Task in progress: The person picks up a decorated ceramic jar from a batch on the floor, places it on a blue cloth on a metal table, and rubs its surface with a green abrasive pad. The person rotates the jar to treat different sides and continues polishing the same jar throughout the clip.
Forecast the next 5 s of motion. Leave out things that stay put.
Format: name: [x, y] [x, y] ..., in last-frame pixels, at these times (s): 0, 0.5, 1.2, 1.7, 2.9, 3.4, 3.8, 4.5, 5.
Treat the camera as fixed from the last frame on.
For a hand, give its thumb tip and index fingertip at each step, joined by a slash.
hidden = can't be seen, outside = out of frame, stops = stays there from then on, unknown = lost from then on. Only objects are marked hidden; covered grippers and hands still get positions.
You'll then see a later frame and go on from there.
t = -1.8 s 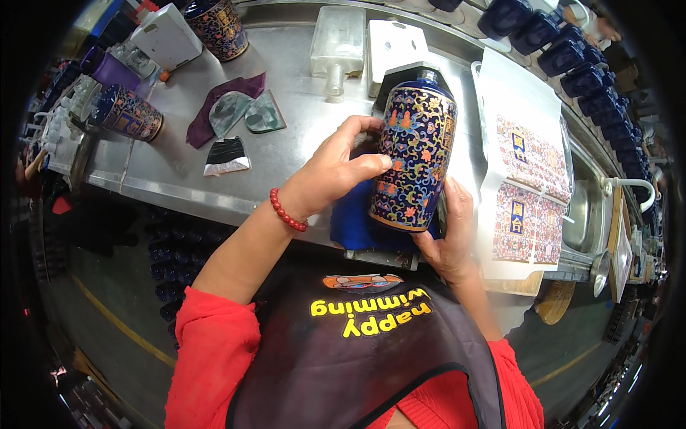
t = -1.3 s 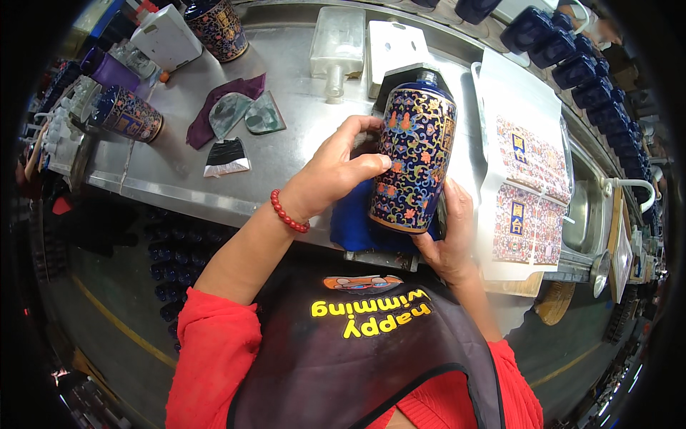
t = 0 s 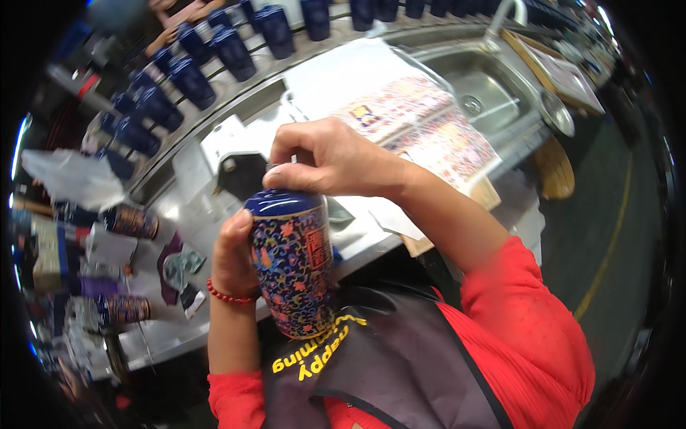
blue floral-patterned ceramic jar: [293, 260] [485, 64] [475, 97] [487, 65] [281, 219] [279, 223] [279, 220] [272, 213] [255, 220]
green half-round scraper pad: [339, 216] [339, 216] [339, 216] [339, 216] [339, 216] [339, 216] [339, 216] [339, 216] [327, 191]
left hand: [237, 217]/[290, 190] [284, 129]/[279, 87] [196, 289]/[198, 262] [222, 270]/[219, 246] [312, 273]/[245, 241] [312, 273]/[238, 246] [312, 269]/[238, 243] [306, 267]/[238, 234] [212, 250]/[208, 209]
right hand: [270, 183]/[283, 168] [515, 28]/[514, 33] [474, 78]/[481, 80] [498, 36]/[502, 34] [237, 150]/[241, 164] [243, 151]/[244, 159] [246, 149]/[249, 156] [339, 211]/[320, 186] [356, 197]/[326, 172]

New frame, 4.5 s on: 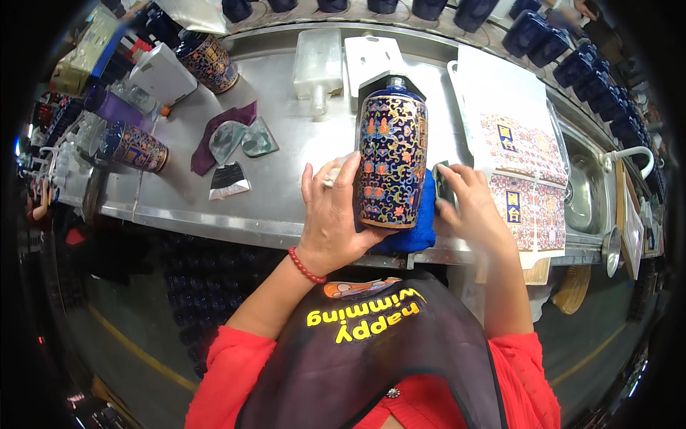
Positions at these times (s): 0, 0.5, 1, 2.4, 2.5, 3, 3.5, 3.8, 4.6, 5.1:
green half-round scraper pad: [444, 186] [448, 176] [464, 178] [318, 160] [323, 156] [326, 152] [326, 154] [326, 155] [327, 158] [329, 164]
left hand: [394, 232]/[357, 154] [352, 159]/[356, 109] [349, 143]/[359, 109] [299, 148]/[313, 134] [304, 144]/[316, 132] [307, 143]/[316, 132] [306, 145]/[316, 133] [307, 146]/[316, 135] [307, 148]/[315, 138] [308, 155]/[314, 147]
right hand: [444, 199]/[443, 166] [463, 198]/[455, 159] [475, 187]/[474, 160] [461, 168]/[459, 124] [459, 171]/[457, 128] [447, 176]/[445, 137] [444, 180]/[440, 144] [443, 181]/[440, 145] stops

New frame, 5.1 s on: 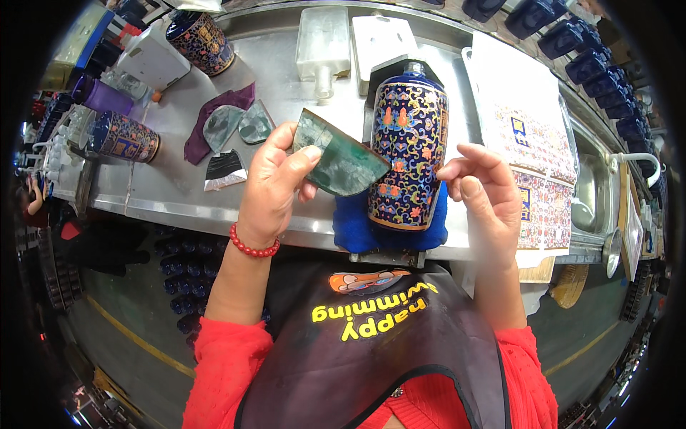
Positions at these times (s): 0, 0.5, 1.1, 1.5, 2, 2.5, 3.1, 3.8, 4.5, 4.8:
green half-round scraper pad: [339, 157] [339, 160] [343, 147] [345, 149] [346, 154] [344, 157] [338, 188] [479, 206] [471, 206] [469, 206]
left hand: [314, 145]/[320, 135] [313, 150]/[319, 138] [320, 134]/[332, 122] [325, 135]/[337, 123] [322, 142]/[334, 130] [320, 145]/[329, 134] [306, 188]/[314, 158] [380, 176]/[382, 165] [384, 163]/[373, 170] [383, 158]/[371, 166]

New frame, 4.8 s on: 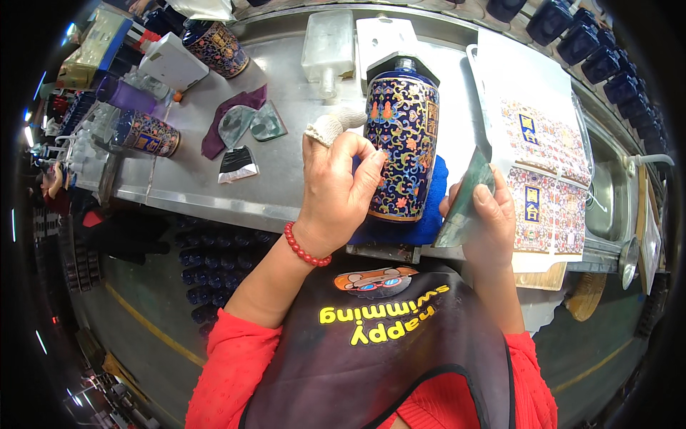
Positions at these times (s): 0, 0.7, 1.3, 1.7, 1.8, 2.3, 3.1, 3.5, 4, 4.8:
green half-round scraper pad: [465, 201] [464, 199] [461, 199] [461, 198] [461, 197] [463, 196] [362, 214] [338, 184] [339, 177] [468, 184]
left hand: [376, 152]/[365, 160] [380, 159]/[368, 161] [379, 156]/[368, 157] [378, 159]/[368, 157] [376, 160]/[368, 157] [371, 161]/[378, 159] [347, 229]/[360, 211] [319, 185]/[346, 175] [321, 171]/[348, 167] [379, 158]/[374, 115]
right hand: [480, 183]/[467, 168] [476, 184]/[466, 166] [473, 184]/[462, 164] [472, 184]/[461, 165] [472, 183]/[463, 164] [473, 181]/[464, 161] [392, 250]/[412, 185] [439, 191]/[432, 149] [437, 182]/[431, 141] [493, 165]/[475, 158]

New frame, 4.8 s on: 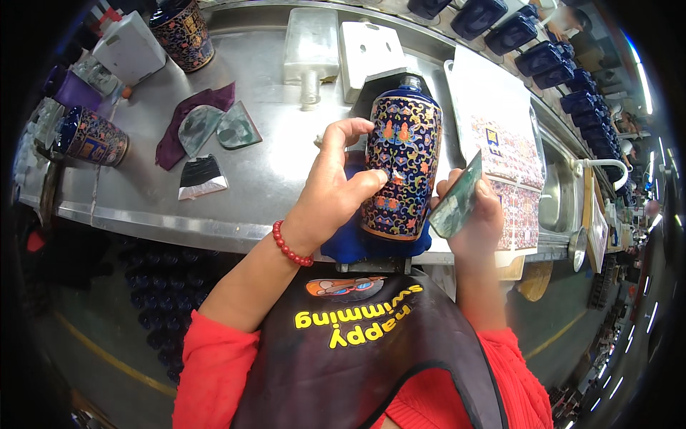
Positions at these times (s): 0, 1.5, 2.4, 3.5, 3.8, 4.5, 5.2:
green half-round scraper pad: [457, 199] [440, 198] [438, 198] [437, 199] [437, 198] [438, 205] [431, 206]
left hand: [383, 177]/[370, 129] [375, 168]/[361, 131] [376, 168]/[361, 130] [379, 169]/[361, 130] [378, 170]/[361, 130] [398, 180]/[362, 127] [393, 184]/[363, 128]
right hand: [480, 184]/[463, 176] [466, 186]/[446, 166] [460, 187]/[443, 170] [460, 184]/[442, 168] [459, 184]/[441, 168] [459, 188]/[444, 174] [453, 184]/[442, 182]

